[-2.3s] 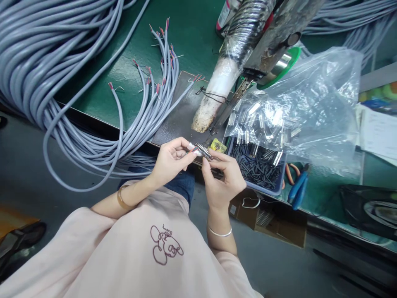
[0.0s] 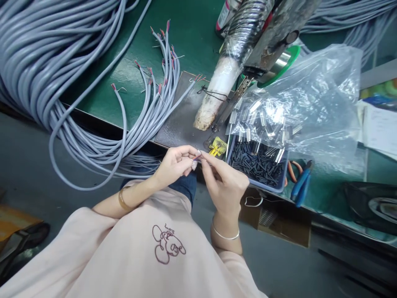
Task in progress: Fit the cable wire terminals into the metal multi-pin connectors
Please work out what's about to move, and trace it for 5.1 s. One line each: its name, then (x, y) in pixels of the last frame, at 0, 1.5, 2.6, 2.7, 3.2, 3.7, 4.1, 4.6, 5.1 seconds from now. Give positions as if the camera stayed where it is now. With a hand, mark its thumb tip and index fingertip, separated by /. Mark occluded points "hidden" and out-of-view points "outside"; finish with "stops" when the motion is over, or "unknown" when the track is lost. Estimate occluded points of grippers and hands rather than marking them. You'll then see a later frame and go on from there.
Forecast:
metal multi-pin connector: (200, 156) (208, 143) (202, 148) (204, 148) (208, 141) (208, 145) (208, 153) (204, 155) (203, 158)
grey cable with coloured wire ends: (189, 160) (191, 149) (188, 152) (190, 152) (193, 148) (192, 149) (193, 156) (190, 164) (190, 163)
thin solder wire: (228, 145) (227, 132) (244, 156) (234, 146) (228, 132) (228, 134) (230, 146) (220, 141) (222, 147)
left hand: (196, 163)/(199, 161) (204, 148)/(197, 148) (203, 155)/(191, 153) (204, 154)/(191, 152) (205, 149)/(197, 147) (206, 150)/(197, 150) (200, 161)/(200, 153) (194, 169)/(196, 154) (198, 168)/(197, 165)
right hand: (202, 160)/(197, 151) (208, 150)/(210, 158) (252, 178)/(264, 175) (243, 169)/(255, 166) (211, 151)/(212, 153) (208, 154)/(209, 158) (226, 165)/(220, 168) (201, 163)/(197, 166) (199, 165)/(197, 168)

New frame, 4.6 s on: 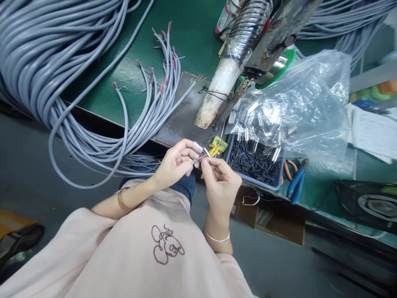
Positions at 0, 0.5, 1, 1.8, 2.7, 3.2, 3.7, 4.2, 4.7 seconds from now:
metal multi-pin connector: (205, 152) (204, 156) (206, 150) (206, 139) (207, 138) (206, 138) (206, 137) (205, 140) (206, 157)
grey cable with coloured wire ends: (192, 161) (192, 161) (193, 155) (193, 145) (193, 145) (193, 145) (193, 145) (191, 147) (189, 162)
thin solder wire: (221, 139) (223, 145) (224, 139) (224, 129) (224, 129) (224, 129) (223, 129) (223, 130) (226, 138)
left hand: (195, 166)/(198, 152) (200, 165)/(199, 163) (206, 159)/(194, 156) (207, 146)/(196, 146) (206, 146)/(198, 145) (204, 145)/(197, 145) (204, 146)/(198, 146) (204, 148)/(197, 147) (200, 163)/(200, 161)
right hand: (203, 161)/(199, 163) (201, 163)/(199, 166) (217, 163)/(220, 164) (210, 151)/(211, 157) (210, 150)/(211, 156) (208, 150)/(210, 157) stops

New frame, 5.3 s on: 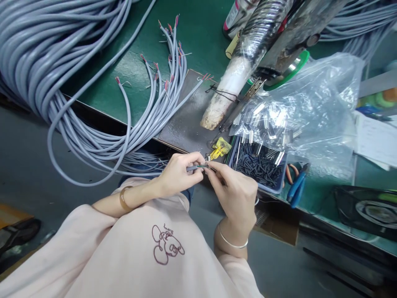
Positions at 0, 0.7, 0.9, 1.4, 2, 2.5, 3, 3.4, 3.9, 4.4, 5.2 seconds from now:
metal multi-pin connector: (207, 161) (209, 156) (207, 153) (207, 154) (208, 165) (196, 165) (203, 161) (208, 158) (213, 153) (213, 143) (213, 142)
grey cable with coloured wire ends: (192, 168) (191, 164) (193, 159) (196, 164) (193, 165) (183, 164) (189, 164) (196, 160) (198, 155) (200, 145) (199, 147)
thin solder wire: (236, 152) (234, 150) (232, 146) (230, 145) (249, 162) (241, 159) (233, 149) (236, 149) (234, 146) (233, 136) (232, 136)
left hand: (197, 171)/(201, 171) (200, 166)/(203, 162) (199, 161)/(197, 154) (205, 168)/(197, 156) (203, 170)/(192, 167) (192, 169)/(181, 163) (194, 165)/(188, 160) (212, 166)/(196, 159) (210, 159)/(198, 155) (209, 148)/(200, 144) (210, 151)/(202, 148)
right hand: (207, 169)/(206, 167) (208, 165)/(205, 167) (213, 163)/(209, 159) (211, 163)/(204, 157) (252, 179)/(261, 168) (221, 180)/(226, 184) (210, 174)/(214, 178) (211, 165)/(211, 169) (219, 161)/(221, 165) (214, 153)/(215, 159) (214, 153)/(215, 159)

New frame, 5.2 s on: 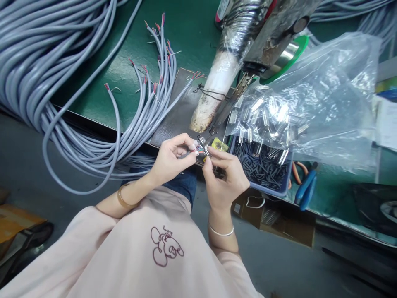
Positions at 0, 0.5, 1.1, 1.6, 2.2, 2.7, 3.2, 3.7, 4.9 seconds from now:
metal multi-pin connector: (203, 146) (204, 143) (206, 162) (210, 169) (210, 172) (208, 177) (205, 179) (199, 164) (192, 164)
grey cable with coloured wire ends: (188, 152) (188, 152) (190, 161) (187, 170) (187, 175) (182, 178) (184, 184) (184, 166) (177, 167)
thin solder wire: (223, 138) (223, 135) (228, 147) (214, 150) (233, 159) (225, 154) (213, 148) (227, 160) (213, 159)
left hand: (199, 156)/(191, 153) (200, 152)/(194, 152) (205, 166)/(194, 163) (194, 176)/(193, 162) (190, 176)/(192, 173) (194, 184)/(200, 178) (194, 187)/(194, 193) (198, 171)/(191, 171) (182, 172)/(178, 169)
right hand: (205, 157)/(206, 164) (204, 154)/(204, 159) (203, 166)/(205, 174) (208, 171)/(211, 177) (222, 185)/(223, 177) (210, 181)/(208, 171) (208, 174)/(202, 163) (243, 177)/(251, 170) (196, 176)/(195, 180)

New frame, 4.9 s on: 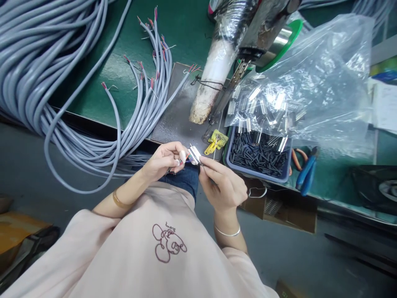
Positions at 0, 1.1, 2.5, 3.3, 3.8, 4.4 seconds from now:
metal multi-pin connector: (194, 156) (204, 136) (202, 135) (207, 154) (203, 173) (218, 181)
grey cable with coloured wire ends: (179, 159) (189, 141) (187, 143) (187, 160) (185, 171) (197, 175)
thin solder wire: (215, 149) (222, 130) (222, 126) (244, 163) (232, 155) (259, 134)
left hand: (185, 164)/(181, 161) (201, 142)/(193, 141) (195, 141)/(195, 148) (193, 165)/(196, 164) (196, 175)/(199, 179) (211, 180)/(211, 185)
right hand: (198, 167)/(198, 171) (207, 148)/(208, 153) (203, 145)/(204, 152) (240, 190)/(219, 184) (206, 171)/(202, 164) (251, 140)/(251, 147)

